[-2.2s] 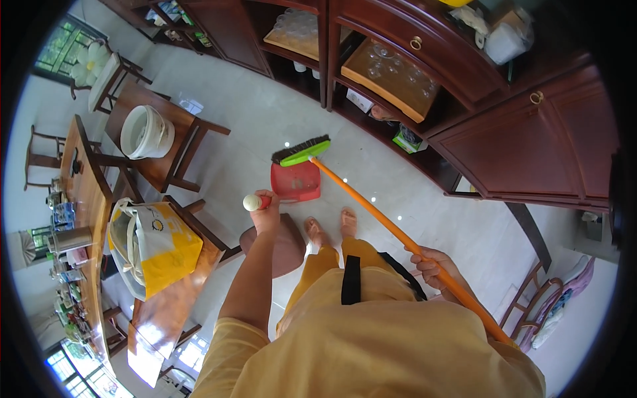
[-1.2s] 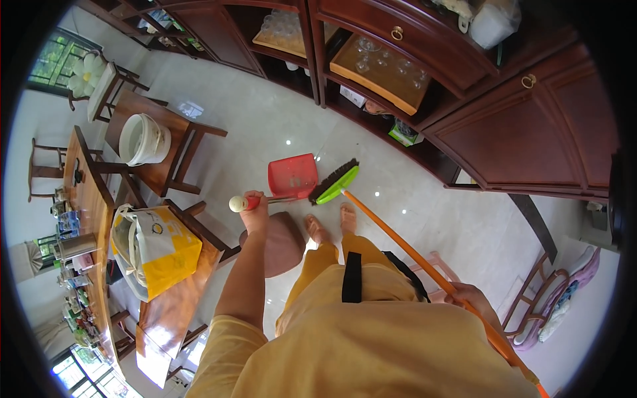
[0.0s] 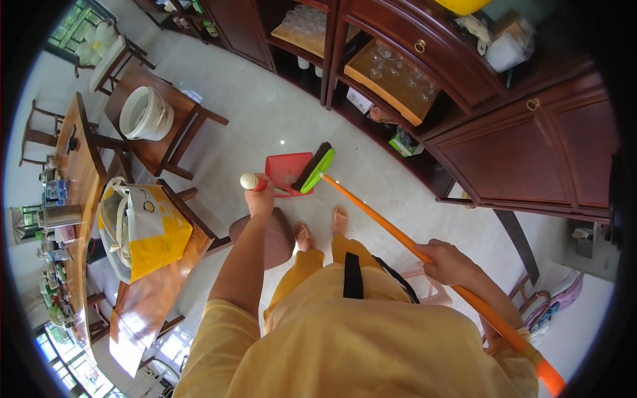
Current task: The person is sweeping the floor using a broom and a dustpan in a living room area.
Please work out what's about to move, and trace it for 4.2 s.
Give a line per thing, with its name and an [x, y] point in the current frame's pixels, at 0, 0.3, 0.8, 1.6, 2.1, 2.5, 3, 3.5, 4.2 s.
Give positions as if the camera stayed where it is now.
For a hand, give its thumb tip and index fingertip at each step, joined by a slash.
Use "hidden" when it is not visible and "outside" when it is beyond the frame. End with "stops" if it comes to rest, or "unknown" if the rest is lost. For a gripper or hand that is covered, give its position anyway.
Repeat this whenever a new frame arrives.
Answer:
green broom with orange handle: [383, 222] [391, 233] [393, 230] [335, 126] [339, 147] [381, 166] [388, 190] [310, 164] [382, 217]
red long-handled dustpan: [288, 177] [282, 180] [250, 188] [210, 192] [193, 179] [184, 176] [185, 184] [173, 180] [208, 171]
left hand: [270, 180]/[267, 178] [269, 184]/[266, 181] [218, 194]/[214, 189] [190, 224]/[184, 221] [155, 327]/[147, 324] [149, 298]/[141, 296] [145, 279]/[137, 275] [135, 276]/[129, 273] [177, 224]/[171, 219]
right hand: [429, 265]/[418, 245] [461, 300]/[449, 278] [446, 297]/[440, 279] [377, 138]/[367, 129] [356, 150]/[357, 153] [433, 183]/[423, 168] [428, 206]/[424, 204] [330, 170]/[321, 165] [425, 249]/[422, 235]

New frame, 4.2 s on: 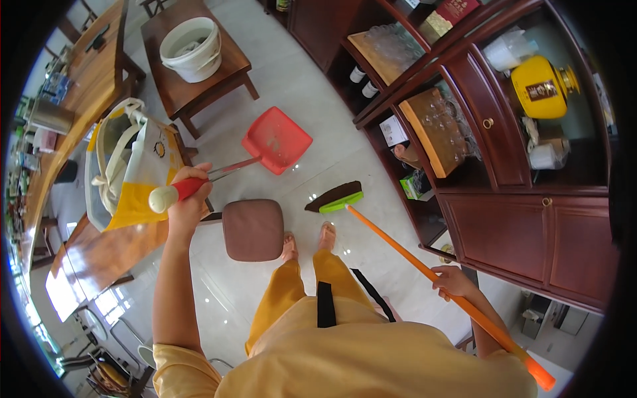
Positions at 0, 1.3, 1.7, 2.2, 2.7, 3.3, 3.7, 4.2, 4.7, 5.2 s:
green broom with orange handle: [402, 249] [413, 230] [397, 263] [381, 247] [369, 260] [401, 307] [355, 261] [359, 249] [371, 230] [337, 220]
red long-handled dustpan: [275, 142] [310, 171] [308, 170] [309, 171] [313, 178] [308, 175] [302, 172] [294, 170] [275, 165] [264, 166]
left hand: [208, 186]/[204, 177] [261, 165]/[265, 161] [261, 161]/[265, 156] [259, 157]/[263, 152] [245, 154]/[250, 148] [243, 147]/[250, 141] [247, 148]/[252, 143] [252, 148]/[256, 141] [220, 141]/[222, 132] [212, 149]/[213, 139]
right hand: [435, 285]/[431, 273] [426, 259]/[424, 251] [419, 297]/[413, 295] [418, 321]/[407, 316] [402, 327]/[392, 317] [411, 337]/[407, 337] [387, 323]/[379, 321] [395, 314]/[386, 303] [408, 300]/[401, 285] [395, 290]/[379, 283]

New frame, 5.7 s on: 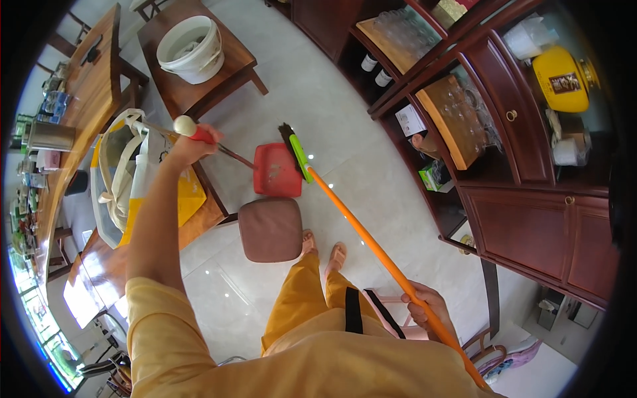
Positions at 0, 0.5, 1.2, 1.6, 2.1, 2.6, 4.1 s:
green broom with orange handle: [358, 228] [395, 200] [387, 126] [356, 126] [419, 188] [426, 205] [381, 75]
red long-handled dustpan: [275, 170] [273, 151] [338, 182] [342, 223] [338, 235] [338, 236] [333, 192]
left hand: [215, 150]/[216, 140] [235, 140]/[228, 134] [374, 260]/[366, 259] [381, 281]/[377, 284] [377, 280]/[373, 281] [379, 285]/[375, 287] [384, 255]/[380, 254]
right hand: [420, 293]/[405, 284] [450, 268]/[437, 252] [422, 133]/[417, 136] [371, 128]/[360, 123] [469, 190]/[454, 183] [464, 208]/[455, 205] [405, 79]/[401, 81]

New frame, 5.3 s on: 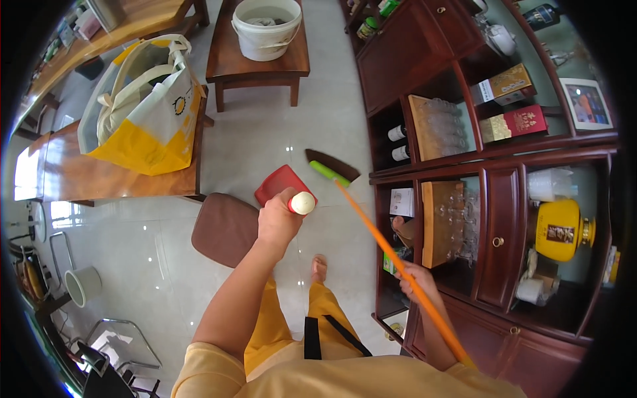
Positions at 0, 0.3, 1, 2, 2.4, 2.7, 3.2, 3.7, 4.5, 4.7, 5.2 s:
green broom with orange handle: [376, 234] [363, 242] [361, 255] [349, 298] [211, 276] [231, 248] [279, 193] [308, 178] [302, 218] [302, 222] [298, 225]
red long-handled dustpan: [282, 188] [278, 184] [282, 186] [263, 176] stops
left hand: [300, 208]/[298, 200] [291, 198]/[293, 192] [298, 207]/[299, 199] [216, 240]/[212, 229] [117, 320]/[136, 293] [136, 322]/[140, 306] [227, 295]/[229, 288] [255, 258]/[258, 248] [257, 273]/[263, 265] [252, 271]/[254, 265] [249, 266]/[250, 260]
right hand: [407, 269]/[399, 264] [417, 310]/[406, 299] [389, 299]/[381, 290] [361, 303]/[352, 298] [266, 255]/[266, 255] [233, 254]/[248, 253] [273, 201]/[281, 194] [307, 175]/[306, 178] [288, 226]/[284, 228] [286, 230]/[282, 234] [272, 240]/[268, 244]

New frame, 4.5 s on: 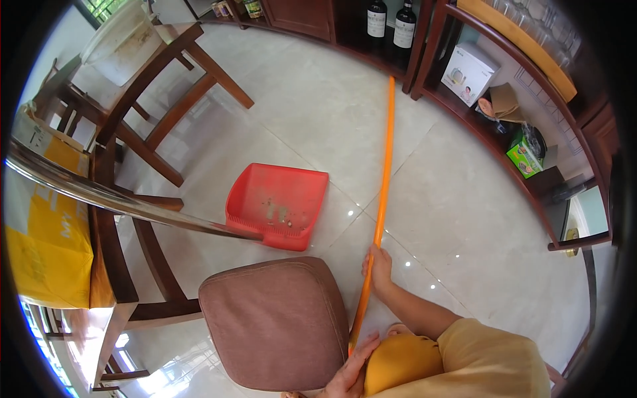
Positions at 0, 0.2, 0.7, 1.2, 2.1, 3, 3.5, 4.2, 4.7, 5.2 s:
green broom with orange handle: [382, 209] [388, 217] [386, 227] [382, 220] [394, 247] [446, 235] [418, 217] [437, 235] [416, 240] [410, 257]
left hand: [379, 370]/[380, 347] [370, 364]/[367, 351] [360, 355]/[355, 344] [345, 347]/[340, 337] [344, 346]/[339, 339] [366, 371]/[361, 367] [372, 375]/[367, 373] [379, 356]/[374, 351] outside outside
right hand: [373, 245]/[370, 253] [375, 252]/[374, 263] [367, 284]/[367, 294] [372, 227]/[374, 232] [366, 329]/[366, 335] [441, 241]/[437, 247] [408, 227]/[407, 238] [432, 251]/[428, 256] [406, 249]/[406, 250] [399, 268]/[398, 272]

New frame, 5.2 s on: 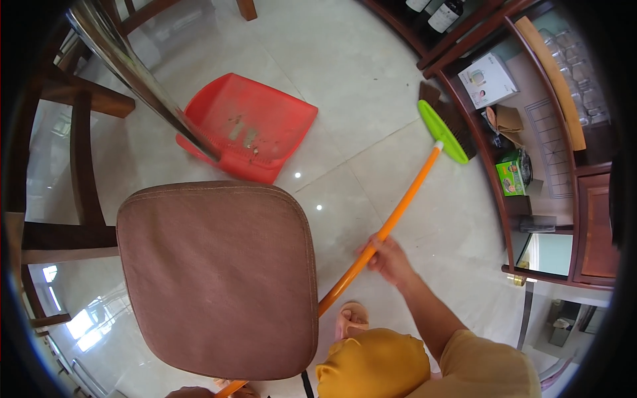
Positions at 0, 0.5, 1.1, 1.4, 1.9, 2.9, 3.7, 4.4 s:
green broom with orange handle: [386, 230] [404, 215] [423, 157] [445, 184] [421, 163] [465, 266] [455, 274] [451, 274]
left hand: outside [244, 383]/[234, 379] [331, 324]/[314, 325] [328, 333]/[312, 332] [333, 325]/[318, 324] [332, 346]/[324, 341] [295, 343]/[288, 340] [284, 350]/[277, 343]
right hand: [375, 239]/[370, 243] [399, 217]/[394, 219] [428, 140]/[423, 146] [447, 178]/[443, 179] [423, 144]/[426, 143] [470, 257]/[466, 262] [447, 272]/[451, 274] [444, 269]/[440, 275]

